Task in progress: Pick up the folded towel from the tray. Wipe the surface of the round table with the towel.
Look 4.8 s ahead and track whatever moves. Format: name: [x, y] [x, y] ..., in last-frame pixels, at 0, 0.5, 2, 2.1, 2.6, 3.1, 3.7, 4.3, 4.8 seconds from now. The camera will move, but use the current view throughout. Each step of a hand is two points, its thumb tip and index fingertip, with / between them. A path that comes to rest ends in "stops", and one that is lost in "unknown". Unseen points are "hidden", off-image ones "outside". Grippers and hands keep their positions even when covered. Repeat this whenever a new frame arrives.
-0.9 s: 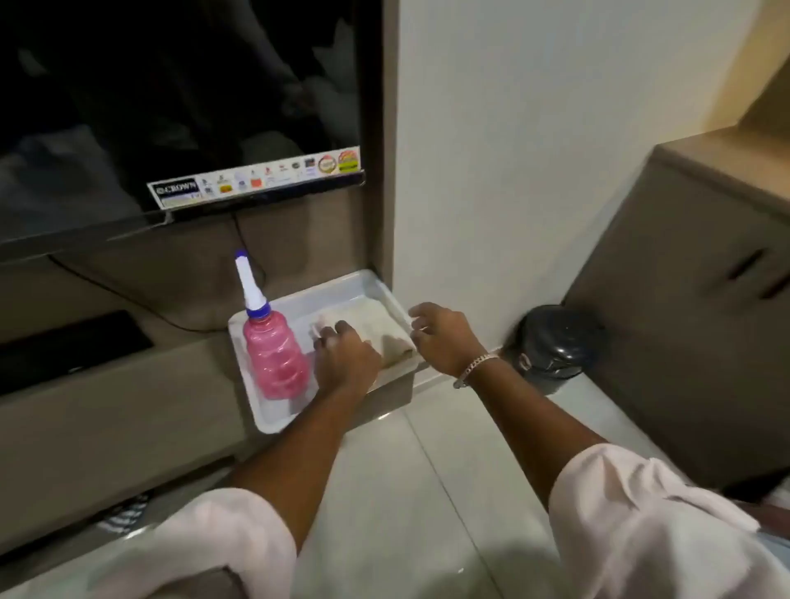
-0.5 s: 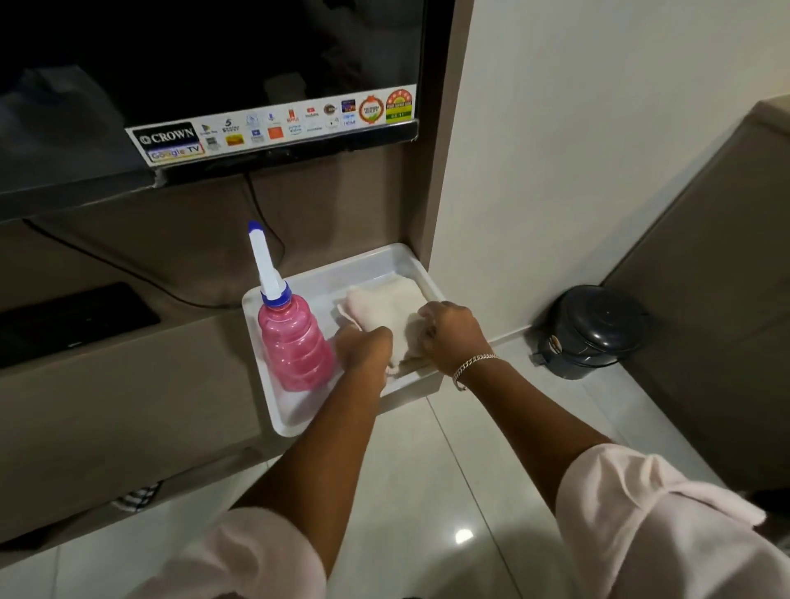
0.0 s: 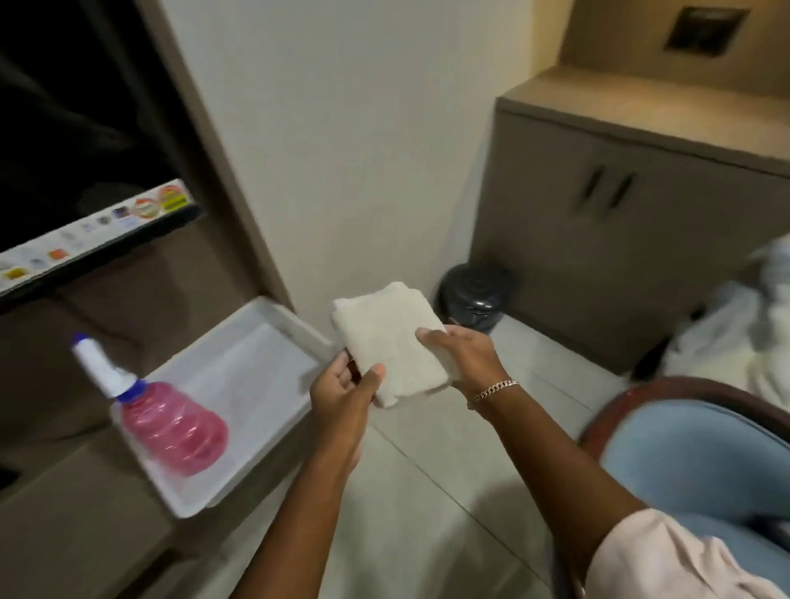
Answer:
folded white towel: [393, 342] outside outside outside outside outside outside outside outside
left hand: [382, 367]/[371, 347] outside outside outside outside outside outside outside outside
right hand: [416, 337]/[424, 343] outside outside outside outside outside outside outside outside

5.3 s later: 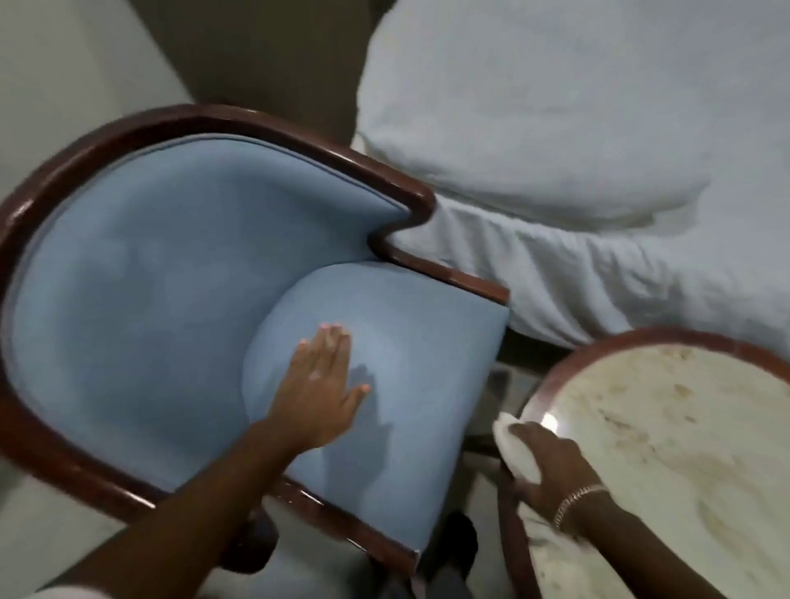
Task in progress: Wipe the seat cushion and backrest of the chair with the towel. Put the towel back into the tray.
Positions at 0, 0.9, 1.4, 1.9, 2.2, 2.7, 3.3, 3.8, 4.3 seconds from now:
folded white towel: [518, 457] [330, 336] [374, 338] [398, 354] [264, 392] [145, 384] [76, 276] [199, 296] outside
left hand: [366, 382]/[339, 349] [208, 417]/[149, 386] [195, 416]/[137, 391] [174, 420]/[132, 384] [90, 346]/[57, 300] [44, 250]/[47, 201] [31, 239]/[42, 199] [57, 248]/[48, 203] outside
right hand: [507, 481]/[507, 425] [300, 382]/[305, 333] [333, 375]/[350, 326] [363, 384]/[378, 334] [237, 390]/[252, 340] [112, 399]/[141, 341] [51, 284]/[88, 239] [201, 279]/[233, 270] outside

